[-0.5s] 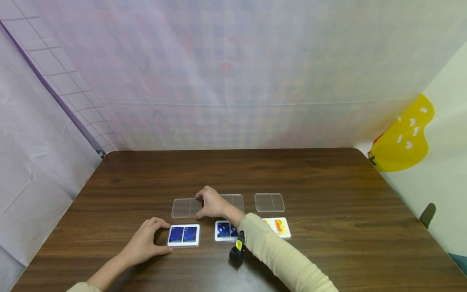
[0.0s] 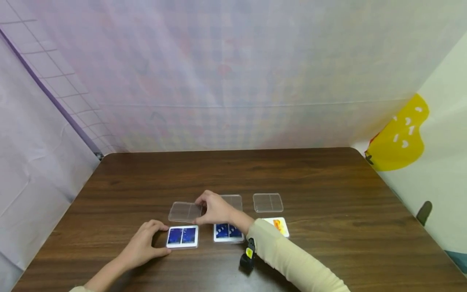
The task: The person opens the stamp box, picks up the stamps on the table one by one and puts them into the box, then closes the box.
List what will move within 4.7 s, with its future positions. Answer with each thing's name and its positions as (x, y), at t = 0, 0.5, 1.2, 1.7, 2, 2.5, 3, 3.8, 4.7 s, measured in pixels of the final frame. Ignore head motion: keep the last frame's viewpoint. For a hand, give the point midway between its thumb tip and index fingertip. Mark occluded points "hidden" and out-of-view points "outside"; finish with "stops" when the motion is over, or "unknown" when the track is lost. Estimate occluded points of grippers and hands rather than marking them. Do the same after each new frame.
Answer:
clear plastic lid: (185, 213) (184, 230) (182, 236) (182, 236) (182, 236) stops
left hand: (180, 237) (179, 237) (180, 237) (180, 237) (180, 237) (180, 236) (207, 226) (221, 230) (222, 231)
right hand: (203, 212) (202, 229) (200, 234) (201, 234) (200, 235) (202, 230) (235, 202) (243, 202) (247, 211)

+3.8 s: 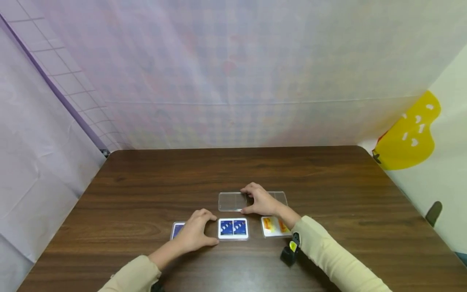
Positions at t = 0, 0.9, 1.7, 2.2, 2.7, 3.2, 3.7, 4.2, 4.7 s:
clear plastic lid: (233, 202) (235, 208) (233, 228) stops
left hand: (225, 227) (226, 228) (225, 228) (225, 228) (225, 227) (233, 223) (261, 221) (269, 226) (268, 225)
right hand: (247, 200) (251, 209) (248, 227) (248, 228) (248, 227) (265, 208) (286, 196) (284, 198) (287, 200)

